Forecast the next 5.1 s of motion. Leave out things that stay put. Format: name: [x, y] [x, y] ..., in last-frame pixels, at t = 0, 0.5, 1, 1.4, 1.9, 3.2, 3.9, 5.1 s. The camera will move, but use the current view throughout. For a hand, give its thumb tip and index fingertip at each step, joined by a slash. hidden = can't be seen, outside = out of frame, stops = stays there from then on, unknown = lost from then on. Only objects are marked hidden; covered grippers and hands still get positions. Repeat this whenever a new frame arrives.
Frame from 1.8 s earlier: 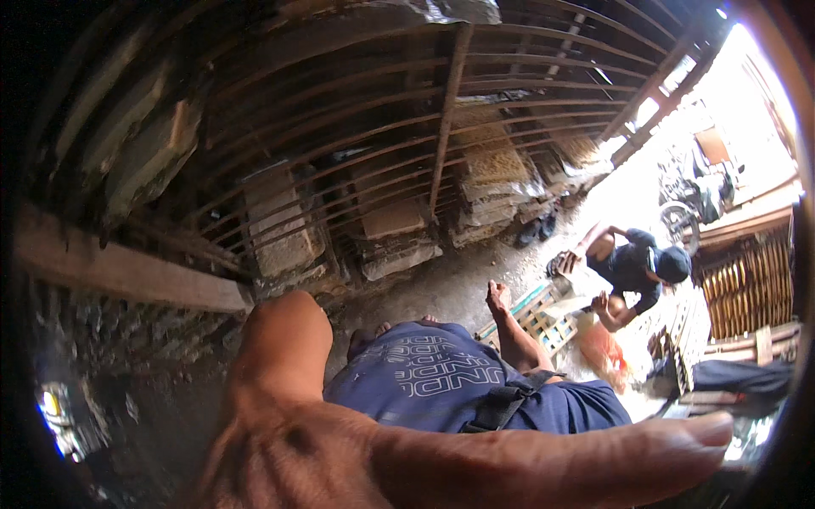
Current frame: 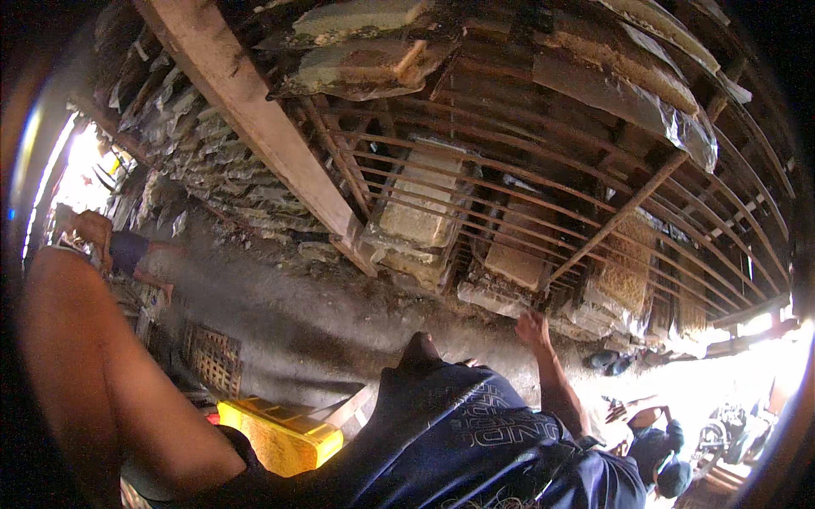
wooden tray with white slab on plastic sheet: [360, 66] [360, 66] [367, 77] [409, 125] [487, 228] [317, 478] [325, 473] [325, 482]
right hand: [525, 314]/[522, 320] [467, 94]/[442, 103] [430, 154]/[424, 131] [416, 305]/[441, 275] [424, 404]/[441, 383] [254, 447]/[255, 448] [282, 488]/[279, 490] outside

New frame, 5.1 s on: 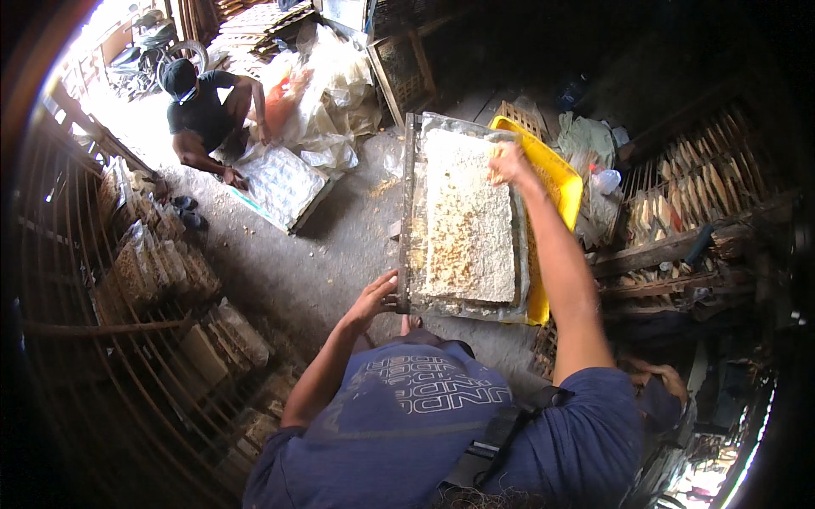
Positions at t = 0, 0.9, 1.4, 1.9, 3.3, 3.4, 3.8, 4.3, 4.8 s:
wooden tray with white slab on plastic sheet: [469, 216] [471, 214] [483, 210] [479, 218] [484, 212] [484, 212] [492, 205] [508, 208] [394, 215]
left hand: [393, 281]/[398, 275] [393, 278]/[397, 273] [414, 267]/[404, 264] [401, 283]/[398, 275] [368, 285]/[370, 283] [370, 286]/[372, 285] [383, 264]/[386, 266] [408, 233]/[406, 240] [324, 289]/[340, 296]
right hand: [490, 162]/[490, 158] [542, 123]/[541, 125] [520, 276]/[521, 273] [527, 150]/[526, 150] [521, 162]/[518, 164] [531, 139]/[530, 140] [509, 174]/[517, 166] [529, 248]/[520, 251] [487, 255]/[480, 259]

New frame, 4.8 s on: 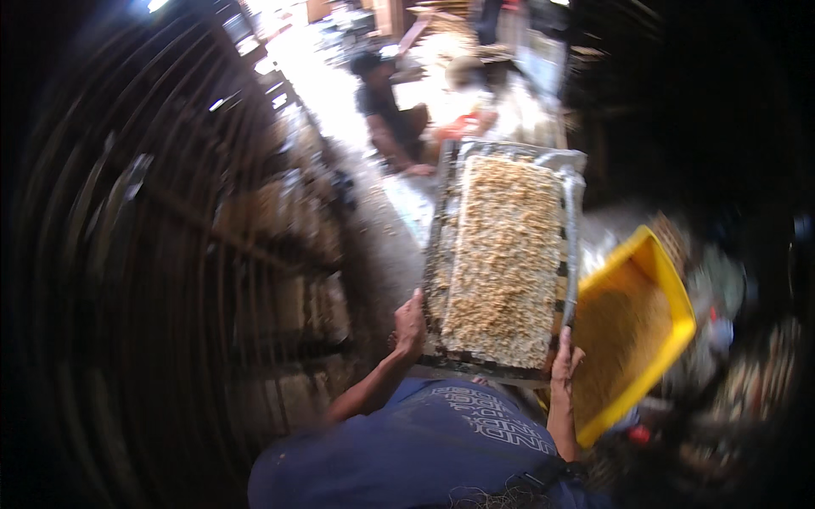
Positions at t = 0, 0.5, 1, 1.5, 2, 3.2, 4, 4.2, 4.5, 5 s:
wooden tray with white slab on plastic sheet: [504, 257] [332, 205] [301, 189] [266, 178] [243, 171] [266, 217] stops
left hand: [417, 293]/[428, 307] [288, 270]/[296, 286] [283, 247]/[286, 262] [273, 215]/[270, 229] [264, 182]/[255, 203] [316, 226]/[318, 235] [425, 384]/[432, 388] [436, 381]/[441, 382] [433, 372]/[440, 373] [353, 447]/[357, 438]
right hand: [570, 329]/[564, 333] [406, 223]/[419, 250] [350, 168]/[358, 177] [300, 143]/[313, 149] [263, 136]/[275, 139] [325, 187]/[331, 190] [297, 314]/[304, 321] [253, 347]/[268, 359] [217, 382]/[239, 404] [136, 418]/[136, 435]

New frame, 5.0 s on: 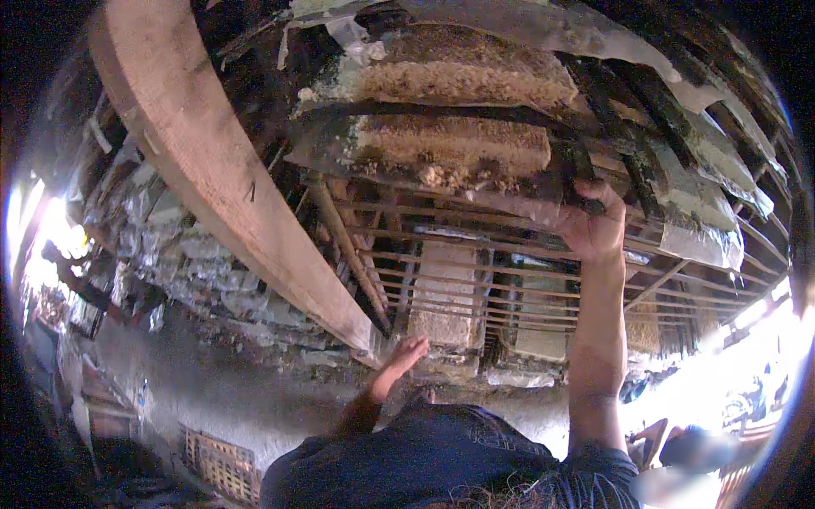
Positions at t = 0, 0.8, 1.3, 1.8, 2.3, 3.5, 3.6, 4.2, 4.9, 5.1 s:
wooden tray with white slab on plastic sheet: [446, 143] [460, 197] [456, 202] [449, 284] [472, 362] outside outside outside outside outside
left hand: [425, 341]/[429, 345] [327, 166]/[352, 158] [308, 176]/[338, 166] [322, 278]/[349, 275] [363, 326]/[384, 329] outside outside outside outside outside
right hand: [590, 182]/[562, 159] [576, 337]/[571, 298] [581, 321]/[598, 299] [591, 425]/[556, 405] [517, 504]/[493, 504] outside outside outside outside outside

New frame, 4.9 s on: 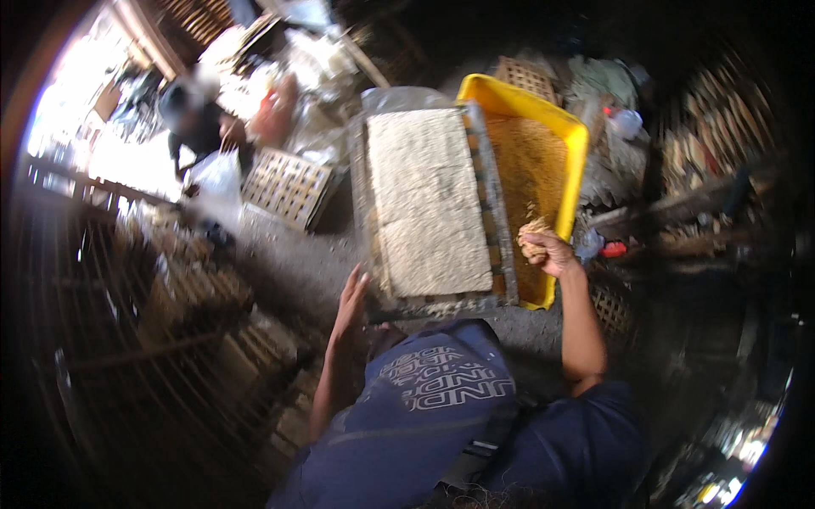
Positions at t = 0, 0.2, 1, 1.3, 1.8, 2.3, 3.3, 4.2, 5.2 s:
wooden tray with white slab on plastic sheet: [428, 204] [399, 222] [345, 260] [371, 245] [403, 231] [416, 231] [409, 238] [403, 235] [222, 303]
left hand: [364, 282]/[363, 270] [366, 296]/[359, 280] [360, 314]/[364, 293] [358, 312]/[362, 296] [364, 304]/[367, 293] [370, 311]/[370, 298] [367, 310]/[369, 300] [354, 288]/[371, 297] [245, 380]/[258, 377]
right hand: [522, 238]/[521, 235] [463, 248]/[459, 242] [456, 206]/[456, 205] [487, 127]/[484, 129] [522, 253]/[519, 247] [456, 107]/[458, 113] [412, 152]/[412, 156] [503, 250]/[505, 251] [295, 264]/[318, 274]

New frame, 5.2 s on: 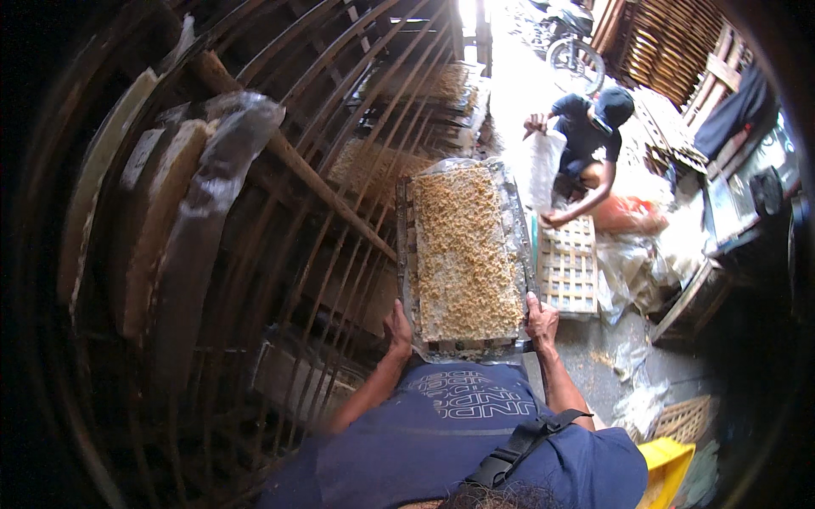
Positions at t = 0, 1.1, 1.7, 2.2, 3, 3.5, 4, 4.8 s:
wooden tray with white slab on plastic sheet: [465, 255] [371, 252] [372, 170] stops
wooden tray with white slab on plastic sheet: [166, 219] [166, 219] [166, 219] [136, 196] [226, 186] [335, 160] [524, 225] [632, 377]
left hand: [394, 300]/[402, 307] [380, 291]/[381, 295] [363, 264]/[371, 269] [271, 280]/[281, 273] [238, 251]/[230, 248] [355, 261]/[352, 249] [439, 234]/[450, 227] [607, 330]/[601, 346]
right hand: [532, 295]/[532, 318] [415, 192]/[432, 199] [309, 171]/[306, 187] [198, 210]/[191, 219] [390, 180]/[356, 184] [456, 40]/[447, 65] [591, 255]/[593, 260] [633, 437]/[626, 440]

